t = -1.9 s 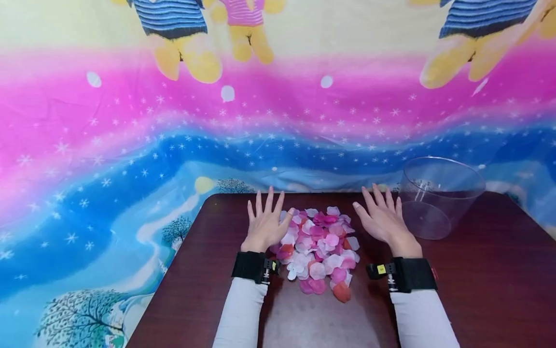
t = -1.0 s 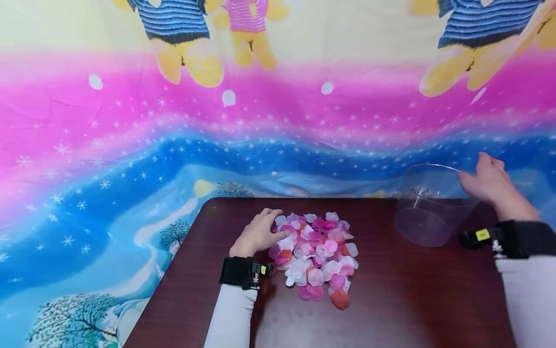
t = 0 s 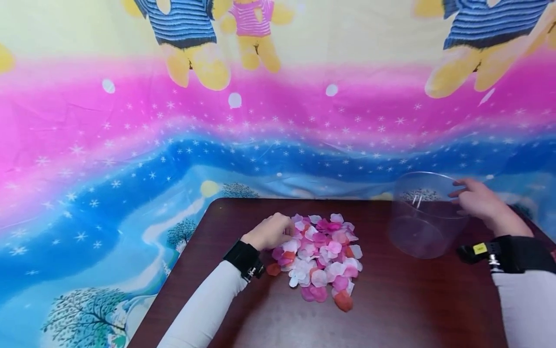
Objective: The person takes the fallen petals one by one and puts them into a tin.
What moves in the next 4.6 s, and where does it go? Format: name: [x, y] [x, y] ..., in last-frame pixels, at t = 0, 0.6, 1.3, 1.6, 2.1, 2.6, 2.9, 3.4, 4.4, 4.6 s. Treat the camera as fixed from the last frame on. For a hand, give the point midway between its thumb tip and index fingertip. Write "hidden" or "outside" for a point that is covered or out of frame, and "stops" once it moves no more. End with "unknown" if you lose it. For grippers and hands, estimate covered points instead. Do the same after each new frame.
clear plastic tub: [428, 216] [400, 230] [392, 234] stops
white petal: hidden hidden [350, 197] [368, 206] [387, 235] stops
red petal: hidden hidden hidden hidden hidden hidden hidden [305, 221] [373, 211] [370, 222]
left hand: [294, 239] [292, 222] [346, 203] [361, 210] [327, 206] [302, 221] [304, 228] [303, 220] [366, 212] [367, 215]
right hand: [464, 192] [431, 204] [415, 200] stops

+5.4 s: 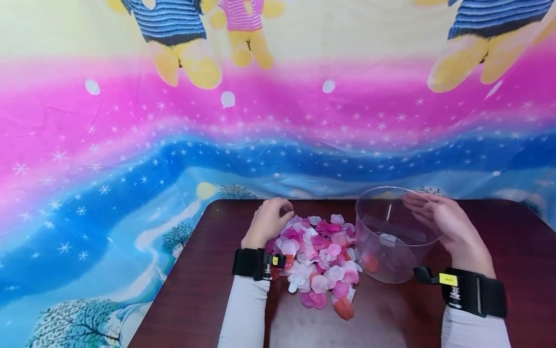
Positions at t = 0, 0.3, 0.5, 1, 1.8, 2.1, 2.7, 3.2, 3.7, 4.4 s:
pale pinkish-white petal: hidden hidden hidden hidden [303, 195] [349, 202] [376, 233] [403, 266] stops
left hand: [294, 213] [294, 222] [296, 225] [295, 219] [299, 198] [342, 204] [367, 222] [310, 201] [289, 222] [286, 218]

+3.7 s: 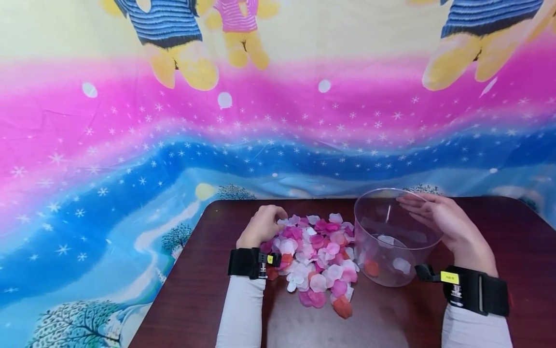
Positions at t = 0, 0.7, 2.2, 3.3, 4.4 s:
left hand: [287, 222] [284, 217] [353, 214] [293, 227] [318, 202]

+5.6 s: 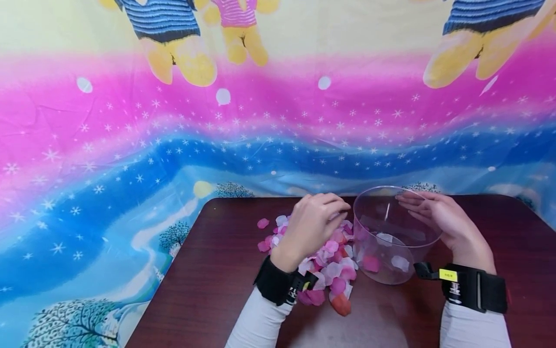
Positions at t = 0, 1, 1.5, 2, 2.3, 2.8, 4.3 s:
left hand: [348, 212] [284, 224] [285, 230] [287, 220] [294, 210] [307, 208] [324, 196]

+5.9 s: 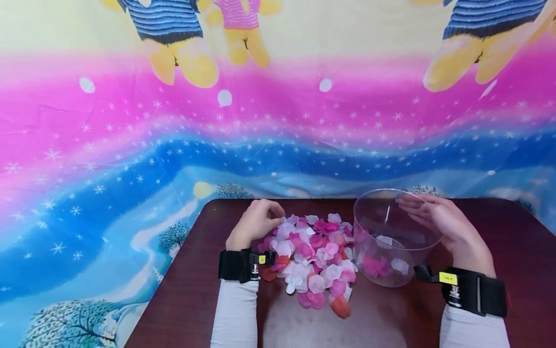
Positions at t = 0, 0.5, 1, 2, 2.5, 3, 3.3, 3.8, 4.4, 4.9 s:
light pink petal: hidden hidden hidden [319, 194] [371, 219] [364, 254] stops
left hand: [284, 219] [272, 241] [273, 243] [310, 196] [364, 215] [321, 198] [290, 213] [283, 242] [284, 244] [286, 229]

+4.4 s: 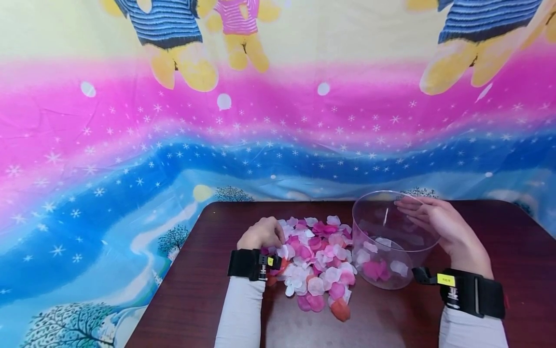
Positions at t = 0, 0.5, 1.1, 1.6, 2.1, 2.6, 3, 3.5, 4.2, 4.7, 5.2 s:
small bunch of white and pink petals: hidden [288, 233] [302, 211] [326, 192] [376, 215] [377, 225] [378, 270] stops
left hand: [283, 246] [285, 231] [295, 212] [317, 197] [364, 218] [365, 221] [329, 203] [289, 200] [283, 229] [285, 231] [286, 232]

